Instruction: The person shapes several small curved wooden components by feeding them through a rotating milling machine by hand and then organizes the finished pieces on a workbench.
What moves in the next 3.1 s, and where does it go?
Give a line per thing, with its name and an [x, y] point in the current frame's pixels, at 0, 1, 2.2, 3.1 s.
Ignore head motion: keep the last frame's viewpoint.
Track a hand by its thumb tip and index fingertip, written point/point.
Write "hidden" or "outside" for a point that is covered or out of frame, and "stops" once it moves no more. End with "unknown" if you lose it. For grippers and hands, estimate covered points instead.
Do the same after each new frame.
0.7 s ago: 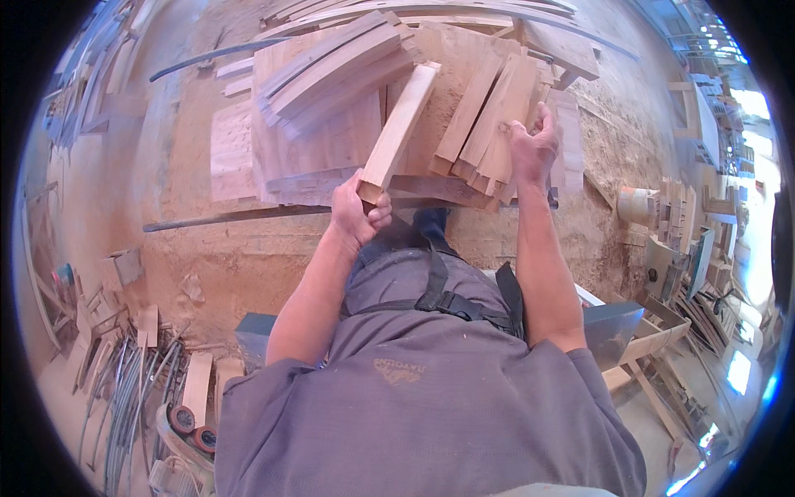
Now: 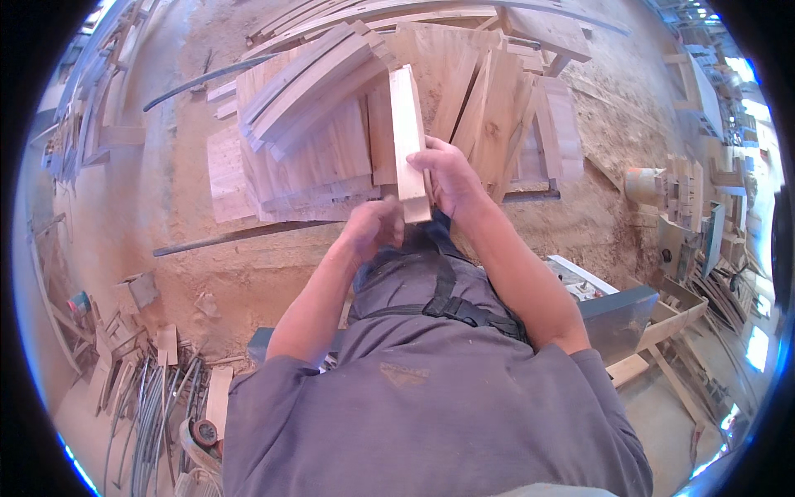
curved light wooden piece: [409, 142] [456, 91] [460, 99] [460, 99]
bunch of curved wooden pieces: [311, 82] [308, 75] [390, 95] [411, 99]
left hand: [389, 193]/[406, 206] [319, 92]/[295, 61] [377, 101]/[374, 88] [411, 119]/[402, 94]
right hand: [411, 160]/[403, 145] [449, 146]/[464, 97] [410, 167]/[443, 136] [436, 181]/[449, 134]

